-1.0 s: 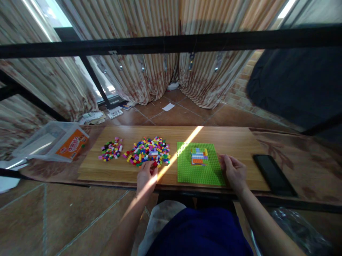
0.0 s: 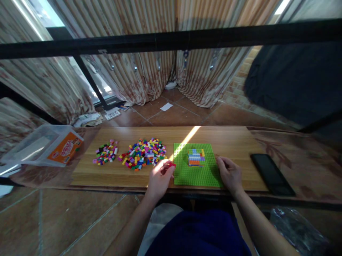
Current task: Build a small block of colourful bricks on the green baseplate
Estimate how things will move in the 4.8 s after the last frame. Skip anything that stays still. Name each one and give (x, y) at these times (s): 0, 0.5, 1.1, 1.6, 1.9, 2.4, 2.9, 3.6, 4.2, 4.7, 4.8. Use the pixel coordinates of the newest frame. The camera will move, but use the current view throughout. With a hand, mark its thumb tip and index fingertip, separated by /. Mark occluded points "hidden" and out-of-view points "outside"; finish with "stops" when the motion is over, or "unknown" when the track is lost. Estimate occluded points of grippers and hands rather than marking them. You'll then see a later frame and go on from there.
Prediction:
red brick: (172, 164) (198, 154) (200, 153) (200, 153) (200, 153) (199, 152) (199, 155) stops
left hand: (174, 166)/(173, 164) (201, 158)/(201, 155) (203, 157)/(200, 151) (200, 155)/(196, 146) (199, 150)/(195, 145) (200, 151)/(198, 149) (200, 148)/(195, 144) (150, 172)/(150, 168) (152, 169)/(154, 168) (138, 169)/(137, 165) (139, 168)/(137, 165)

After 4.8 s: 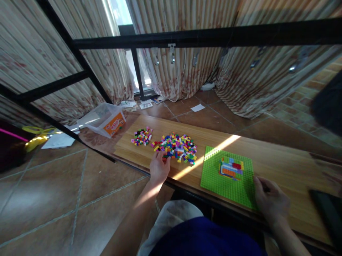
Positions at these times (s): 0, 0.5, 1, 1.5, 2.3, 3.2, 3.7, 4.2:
light purple brick: hidden hidden hidden hidden (158, 142) (203, 153) (231, 160) (231, 160)
left hand: (169, 158)/(167, 153) (167, 161)/(166, 152) (154, 156)/(152, 149) (162, 152)/(164, 148) (163, 146)/(164, 146) (204, 155)/(203, 153) (232, 163)/(235, 162) (234, 163)/(237, 162)

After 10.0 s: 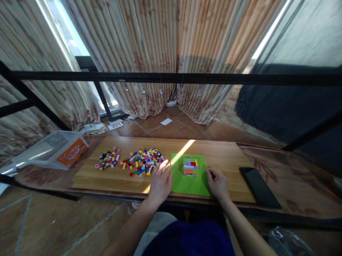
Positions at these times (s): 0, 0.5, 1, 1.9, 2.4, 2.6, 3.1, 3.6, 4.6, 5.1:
small yellow brick: hidden hidden hidden (151, 177) (160, 194) (158, 193) (154, 195) (158, 191) (165, 183) (184, 163)
left hand: (169, 174)/(173, 166) (138, 181)/(141, 176) (149, 176)/(149, 174) (151, 179)/(152, 180) (159, 192)/(163, 198) (159, 193)/(162, 201) (154, 191)/(156, 199) (148, 190)/(149, 195) (165, 181)/(165, 178) (181, 165)/(180, 163)
right hand: (207, 170)/(205, 172) (207, 172)/(207, 174) (207, 172)/(207, 174) (201, 170)/(200, 168) (162, 193)/(160, 193) (159, 196)/(157, 197) (154, 192)/(153, 196) (158, 184)/(157, 186) (166, 185)/(162, 185) (187, 164)/(185, 164)

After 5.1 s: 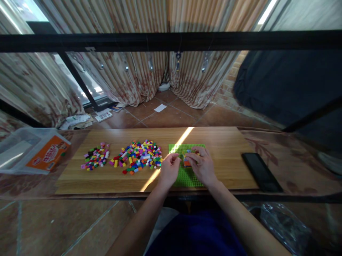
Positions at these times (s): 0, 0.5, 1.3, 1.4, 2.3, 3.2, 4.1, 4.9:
small green brick: hidden hidden hidden hidden hidden (144, 155) (144, 181) hidden
left hand: (181, 158)/(180, 155) (184, 156)/(183, 153) (184, 157)/(183, 153) (184, 156)/(184, 154) (126, 177)/(126, 173) (133, 177)/(134, 171) (143, 182)/(147, 187) (141, 175)/(143, 175)
right hand: (188, 157)/(185, 156) (191, 155)/(189, 152) (188, 153)/(190, 148) (188, 153)/(189, 148) (164, 180)/(159, 176) (145, 158)/(143, 154) (146, 184)/(144, 182) (155, 167)/(156, 168)

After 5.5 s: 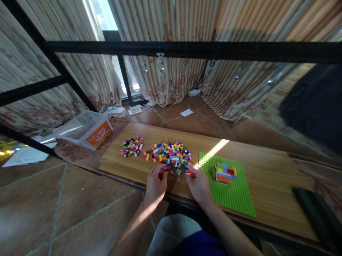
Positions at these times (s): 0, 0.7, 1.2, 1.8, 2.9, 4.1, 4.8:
small pink brick: hidden (164, 142) (163, 145) (187, 167) (186, 177) (175, 174) (171, 164)
left hand: (166, 172)/(167, 166) (166, 145)/(165, 139) (164, 147)/(166, 143) (188, 170)/(188, 170) (185, 176)/(183, 174) (176, 172)/(175, 170) (169, 166)/(172, 163)
right hand: (188, 173)/(186, 167) (192, 180)/(187, 177) (193, 180)/(188, 179) (189, 168)/(189, 175) (193, 172)/(193, 181) (193, 169)/(192, 169) unknown

